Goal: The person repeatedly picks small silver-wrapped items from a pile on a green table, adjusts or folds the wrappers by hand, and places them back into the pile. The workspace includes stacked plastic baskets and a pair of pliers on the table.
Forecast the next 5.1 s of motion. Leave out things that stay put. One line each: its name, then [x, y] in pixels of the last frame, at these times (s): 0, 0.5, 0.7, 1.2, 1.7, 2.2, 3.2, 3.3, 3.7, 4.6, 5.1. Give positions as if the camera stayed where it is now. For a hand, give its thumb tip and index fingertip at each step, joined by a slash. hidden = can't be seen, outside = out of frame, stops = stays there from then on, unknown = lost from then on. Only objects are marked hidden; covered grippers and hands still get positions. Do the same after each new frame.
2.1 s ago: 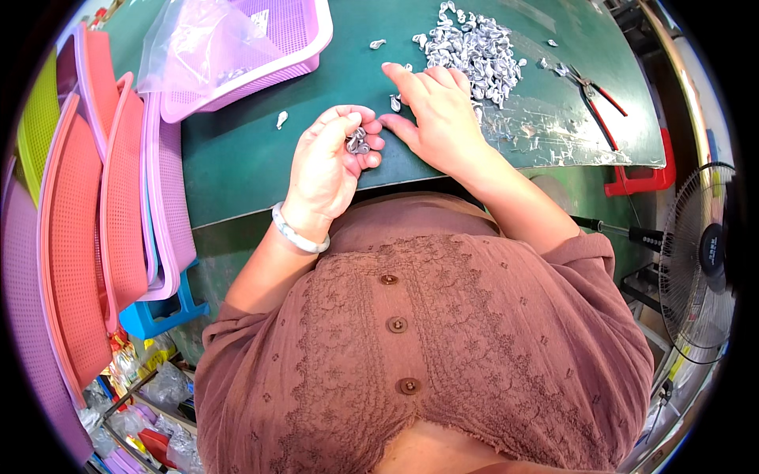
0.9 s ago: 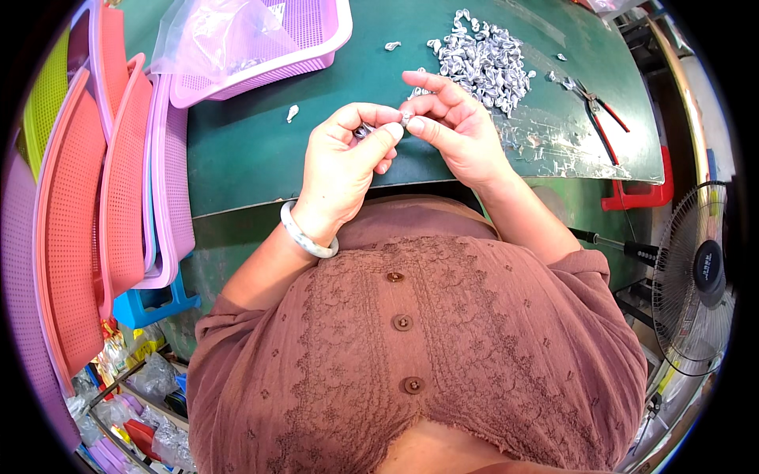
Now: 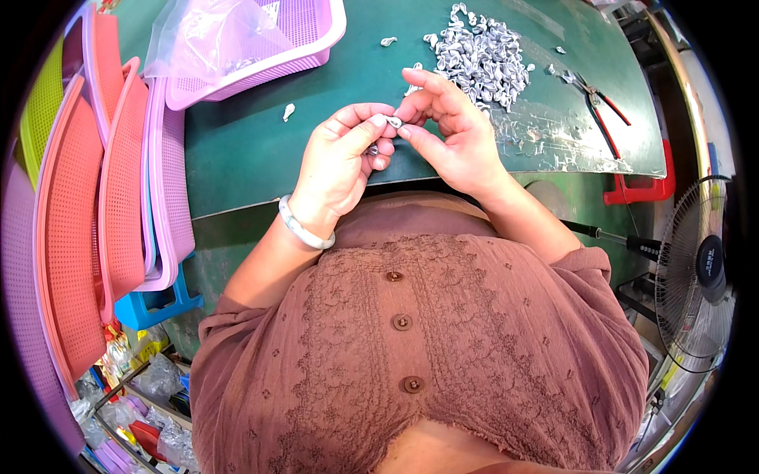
handful of small silver pieces: [371, 149] [374, 146] [375, 145] [360, 145] [368, 155] [356, 129] [357, 133] [356, 133] [357, 131] [361, 136] [348, 138]
small silver piece: [394, 121] [390, 123] [389, 124] [369, 144] hidden hidden hidden hidden hidden hidden hidden
small silver piece: [412, 90] [412, 90] [412, 90] [404, 116] [399, 112] [401, 114] [404, 120] [403, 121] [399, 118] hidden hidden
small silver piece: [417, 66] [417, 66] [417, 66] [417, 66] [417, 66] [417, 66] [417, 66] [417, 66] [417, 66] [402, 82] [383, 114]
left hand: [378, 117]/[390, 111] [377, 118]/[387, 105] [377, 118]/[388, 106] [365, 114]/[373, 111] [383, 120]/[387, 115] [394, 120]/[393, 111] [393, 118]/[391, 127] [390, 117]/[391, 126] [386, 118]/[391, 120] [353, 109]/[368, 111] [346, 106]/[355, 112]
right hand: [405, 127]/[405, 78] [407, 130]/[411, 74] [432, 100]/[433, 53] [418, 114]/[398, 79] [410, 118]/[408, 67] [410, 120]/[403, 74] [415, 127]/[405, 76] [414, 127]/[407, 73] [412, 128]/[409, 72] [420, 96]/[406, 56] [401, 116]/[370, 88]

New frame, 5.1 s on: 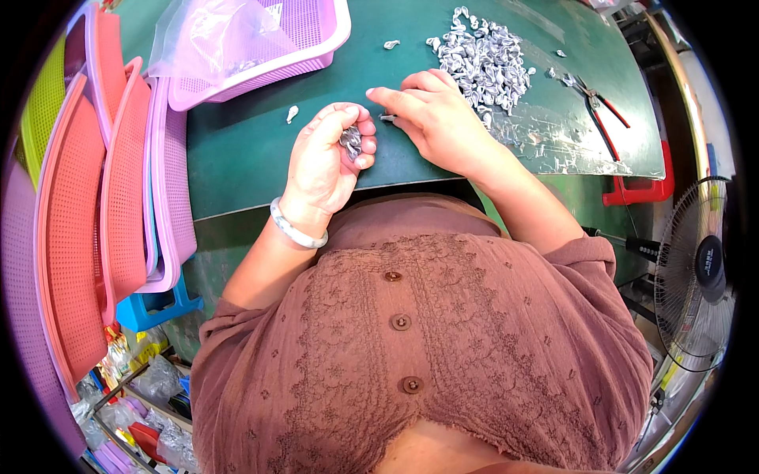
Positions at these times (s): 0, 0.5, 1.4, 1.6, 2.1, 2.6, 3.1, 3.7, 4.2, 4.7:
handful of small silver pieces: [351, 141] [366, 152] [372, 159] [370, 159] [372, 162] [375, 154] [369, 154] [370, 156] stops
small silver piece: [387, 117] [403, 116] [401, 124] [402, 125] [398, 127] [385, 132] hidden hidden hidden hidden
small silver piece: hidden hidden hidden hidden hidden [432, 104] [432, 104] [421, 115] [415, 113] [408, 120]
left hand: [350, 108]/[358, 115] [369, 116]/[378, 124] [382, 119]/[388, 130] [382, 121]/[388, 129] [387, 124]/[395, 125] [379, 121]/[392, 122] [378, 122]/[390, 122] unknown
right hand: [404, 119]/[374, 91] [414, 121]/[398, 73] [410, 131]/[395, 79] [410, 133]/[399, 77] [408, 136]/[401, 74] [442, 111]/[433, 58] [434, 118]/[407, 88] [435, 118]/[406, 92] [427, 115]/[416, 70] [420, 122]/[416, 73]

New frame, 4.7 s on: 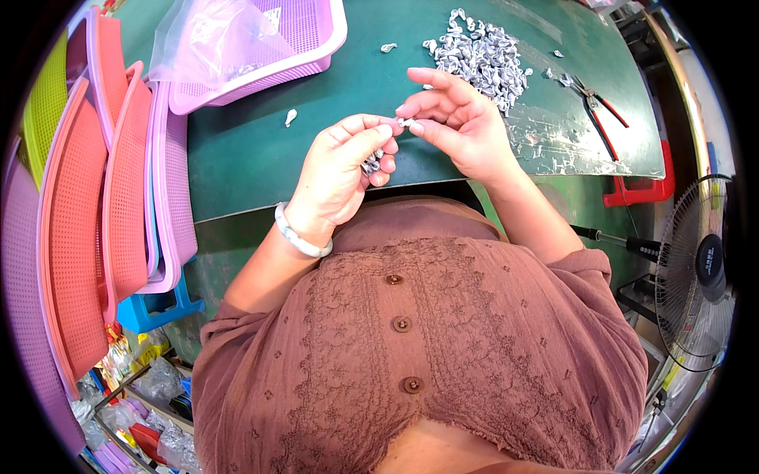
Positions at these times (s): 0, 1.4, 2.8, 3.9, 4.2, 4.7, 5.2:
handful of small silver pieces: [371, 162] [372, 164] [361, 151] [354, 151] [360, 163] [362, 160] [363, 158]
small silver piece: [404, 122] [393, 132] hidden hidden hidden hidden hidden
small silver piece: [388, 47] [388, 47] [387, 85] [394, 117] [393, 118] [392, 123] [386, 127]
left hand: [382, 128]/[396, 130] [388, 131]/[397, 125] [365, 115]/[379, 114] [379, 126]/[385, 125] [372, 122]/[383, 124] [372, 124]/[383, 123] [373, 122]/[385, 116]
right hand: [416, 124]/[412, 75] [405, 137]/[403, 83] [405, 79]/[385, 39] [409, 115]/[395, 75] [407, 118]/[398, 75] [408, 122]/[402, 74] [402, 132]/[399, 79]

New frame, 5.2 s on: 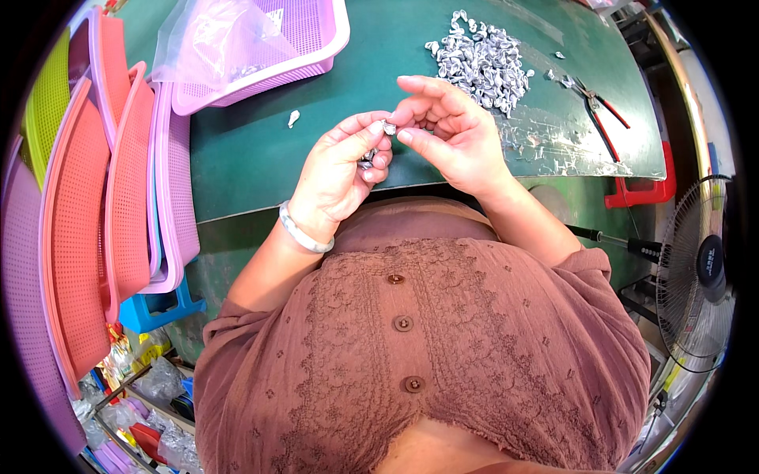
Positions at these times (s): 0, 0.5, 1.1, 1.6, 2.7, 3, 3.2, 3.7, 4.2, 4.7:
handful of small silver pieces: [366, 159] [372, 163] [377, 163] [322, 139] hidden hidden hidden hidden hidden hidden
left hand: [376, 123]/[388, 117] [380, 126]/[394, 129] [378, 128]/[393, 138] [324, 92]/[344, 97] [222, 15]/[227, 15] outside [269, 13]/outside [409, 143]/[402, 139] [407, 136]/[402, 129] [403, 135]/[399, 127]
right hand: [405, 134]/[402, 80] [405, 130]/[401, 81] [402, 133]/[397, 86] [416, 127]/[408, 94] [417, 148]/[410, 129] [419, 143]/[413, 125] [431, 132]/[427, 90] [453, 94]/[428, 69] [421, 89]/[399, 67] [420, 85]/[398, 67]

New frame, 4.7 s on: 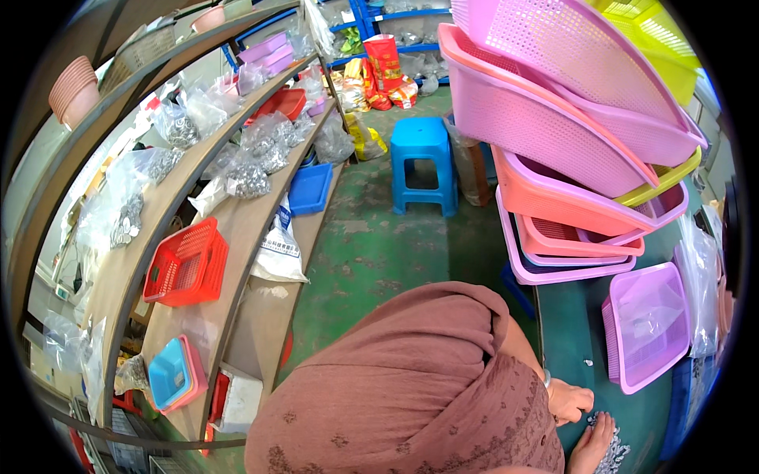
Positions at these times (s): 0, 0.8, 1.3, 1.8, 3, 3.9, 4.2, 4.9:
small silver piece: hidden hidden [603, 424] [588, 432] [583, 424] stops
left hand: [560, 422]/[566, 419] [563, 413]/[573, 413] [596, 420]/[600, 422] [580, 430]/[588, 427] [579, 421]/[581, 419] [584, 415]/[580, 417] stops
right hand: [591, 428]/[603, 413] [595, 424]/[600, 417] [598, 432]/[624, 422] [580, 436]/[617, 441] [577, 430]/[611, 426] stops

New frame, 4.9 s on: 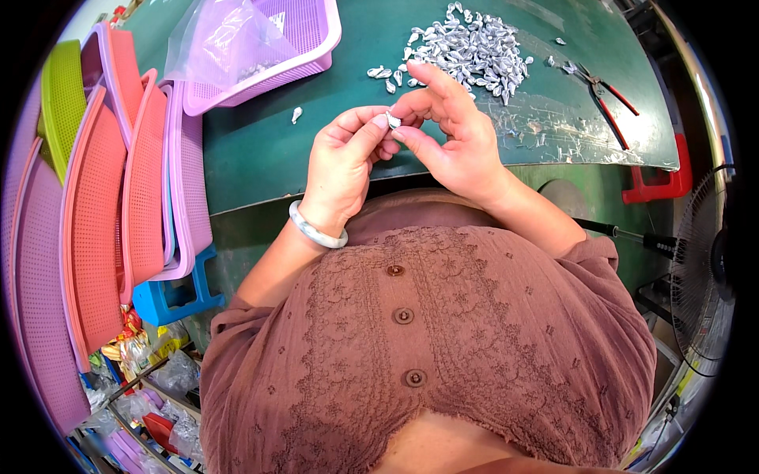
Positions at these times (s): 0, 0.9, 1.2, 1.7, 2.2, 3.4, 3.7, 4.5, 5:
small silver piece: [393, 121] [374, 130] [356, 138] [360, 145] hidden hidden hidden hidden hidden
small silver piece: [390, 87] [390, 87] [388, 85] [378, 105] [360, 114] hidden hidden hidden hidden
left hand: [380, 118]/[391, 114] [362, 122]/[379, 113] [351, 122]/[367, 113] [360, 122]/[371, 110] [359, 120]/[362, 115] [330, 127]/[330, 126] [329, 129]/[334, 124] [324, 128]/[328, 129] [336, 127]/[340, 128]
right hand: [401, 131]/[410, 66] [415, 104]/[412, 59] [395, 90]/[385, 48] [392, 108]/[382, 56] [381, 120]/[361, 62] [348, 107]/[290, 79] [344, 109]/[285, 83] [341, 112]/[284, 84] [352, 113]/[296, 83]

